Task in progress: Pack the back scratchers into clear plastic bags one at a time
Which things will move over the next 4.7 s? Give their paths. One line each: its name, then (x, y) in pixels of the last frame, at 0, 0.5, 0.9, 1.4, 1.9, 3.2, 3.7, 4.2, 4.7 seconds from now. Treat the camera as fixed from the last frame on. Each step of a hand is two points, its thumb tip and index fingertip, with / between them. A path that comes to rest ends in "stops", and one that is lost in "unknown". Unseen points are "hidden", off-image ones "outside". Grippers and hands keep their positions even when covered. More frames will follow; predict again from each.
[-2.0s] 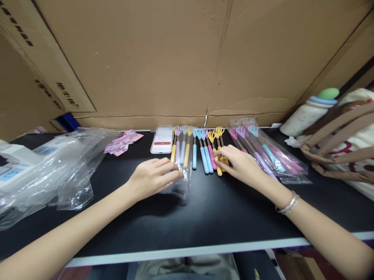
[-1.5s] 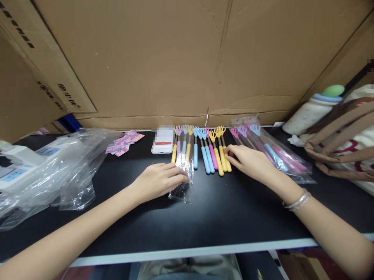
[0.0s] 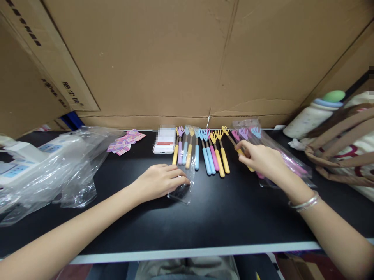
yellow back scratcher: (238, 149) (231, 140) (226, 138) (220, 136) (233, 133) (248, 203) (252, 206) (245, 204) (238, 203)
clear plastic bag: (185, 171) (185, 171) (186, 170) (188, 167) (193, 161) (194, 158) (195, 157) (195, 156) (192, 150)
left hand: (181, 181)/(187, 181) (182, 181)/(188, 182) (183, 182)/(189, 181) (186, 180)/(192, 178) (191, 173)/(194, 173) (188, 174)/(198, 171) (191, 174)/(202, 168) stops
right hand: (240, 154)/(239, 150) (238, 152)/(237, 145) (234, 151)/(232, 142) (233, 146)/(232, 142) (250, 145)/(252, 140) (276, 216)/(276, 209) (281, 223)/(283, 220) unknown

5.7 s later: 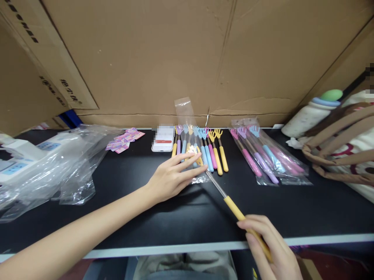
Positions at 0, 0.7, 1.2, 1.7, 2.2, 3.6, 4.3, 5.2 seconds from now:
yellow back scratcher: (224, 196) (209, 187) (207, 181) (199, 181) (192, 186) (191, 153) stops
clear plastic bag: (191, 143) (190, 160) (194, 164) (192, 162) (192, 162) (190, 154) (191, 156) (193, 157)
left hand: (194, 176)/(206, 168) (201, 194)/(214, 187) (199, 195)/(215, 190) (197, 188)/(210, 184) (197, 193)/(209, 187) (193, 180)/(194, 180) (192, 182)/(193, 179) (187, 173)/(187, 171)
right hand: (249, 235)/(241, 227) (228, 225)/(219, 210) (219, 204)/(214, 196) (209, 211)/(204, 196) (202, 228)/(191, 206) (194, 176)/(197, 174) (196, 181)/(201, 177) (204, 171)/(202, 170)

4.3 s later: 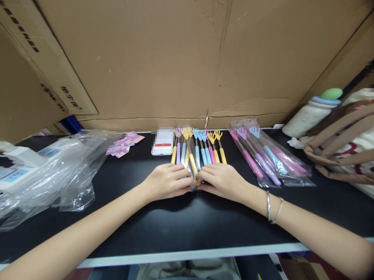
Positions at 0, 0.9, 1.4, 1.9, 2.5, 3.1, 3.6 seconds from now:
yellow back scratcher: (191, 156) (192, 157) (192, 158) (193, 161) (195, 164) (197, 161) (201, 155)
clear plastic bag: (191, 159) (192, 160) (192, 161) (192, 163) (194, 164) (197, 163) (201, 159)
left hand: (192, 186)/(193, 183) (187, 177)/(187, 174) (187, 178)/(190, 172) (186, 174)/(189, 172) (192, 175)/(189, 171) (191, 177)/(195, 178) (190, 167)/(196, 162)
right hand: (196, 185)/(201, 180) (203, 174)/(202, 173) (198, 179)/(198, 175) (200, 177)/(198, 174) (198, 189)/(192, 173) (203, 176)/(198, 175) (212, 167)/(204, 163)

